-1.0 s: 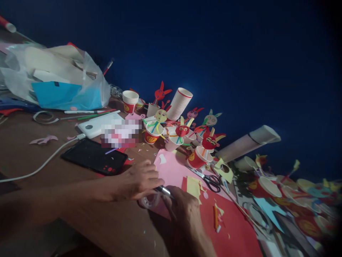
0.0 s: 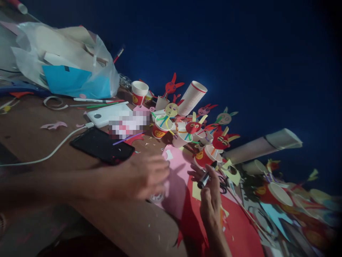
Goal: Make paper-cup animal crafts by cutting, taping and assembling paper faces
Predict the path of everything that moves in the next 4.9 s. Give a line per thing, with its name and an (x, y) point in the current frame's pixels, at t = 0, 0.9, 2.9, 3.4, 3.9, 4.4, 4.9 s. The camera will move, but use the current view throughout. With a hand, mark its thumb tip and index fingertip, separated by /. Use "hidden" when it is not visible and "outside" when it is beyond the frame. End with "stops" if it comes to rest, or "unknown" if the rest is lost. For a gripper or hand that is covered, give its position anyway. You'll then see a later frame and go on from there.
black marker pen: (206, 178) (203, 183) (165, 162) (180, 176) (188, 198) stops
left hand: (164, 190)/(172, 177) (155, 229)/(163, 211) unknown
right hand: (203, 187)/(204, 167) (199, 181)/(194, 177) (162, 161)/(164, 169) (176, 177)/(172, 175) (182, 197)/(178, 194) stops

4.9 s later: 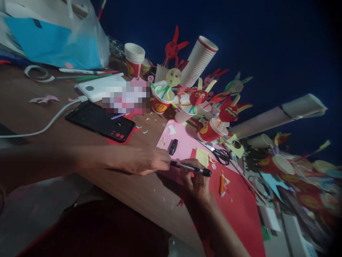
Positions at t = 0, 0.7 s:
black marker pen: (191, 168) (184, 183)
right hand: (183, 168)/(181, 163) (177, 180)/(175, 178)

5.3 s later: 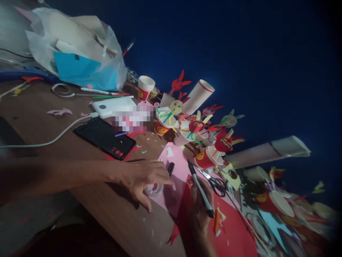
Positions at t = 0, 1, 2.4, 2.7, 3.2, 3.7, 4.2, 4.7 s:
black marker pen: (200, 187) (192, 172) (185, 176) (187, 177) (177, 179) (174, 167) (152, 132) (159, 133)
black marker cap: (170, 168) (170, 168) (173, 157) (172, 154) (172, 171) (172, 160) (145, 121) hidden
small clear tape roll: (153, 188) hidden (147, 142) stops
left hand: (152, 213)/(175, 189) (157, 155)/(164, 154) (172, 157)/(176, 156) (171, 156)/(175, 154) (172, 173)/(177, 173) (170, 161)/(176, 160) (147, 123)/(150, 122) (156, 125)/(158, 127)
right hand: (195, 189)/(196, 180) (189, 183)/(189, 172) (195, 184)/(193, 175) (195, 186)/(194, 178) (184, 188)/(181, 181) (185, 182)/(182, 172) (166, 169)/(165, 164) (174, 154)/(173, 158)

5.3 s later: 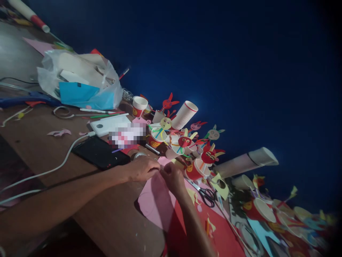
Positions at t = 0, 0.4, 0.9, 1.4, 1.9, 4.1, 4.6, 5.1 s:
pink paper sheet: (160, 195) (162, 192) (162, 190) (164, 183) (166, 180) hidden hidden (160, 207)
small white paper scrap: (162, 168) (163, 243) hidden hidden hidden hidden hidden hidden
right hand: (162, 168)/(164, 172) (175, 232)/(164, 234) (167, 224)/(168, 236) (150, 204)/(149, 212) (159, 199)/(155, 200) (205, 188)/(203, 183) (209, 191)/(195, 190) (211, 189)/(206, 183)

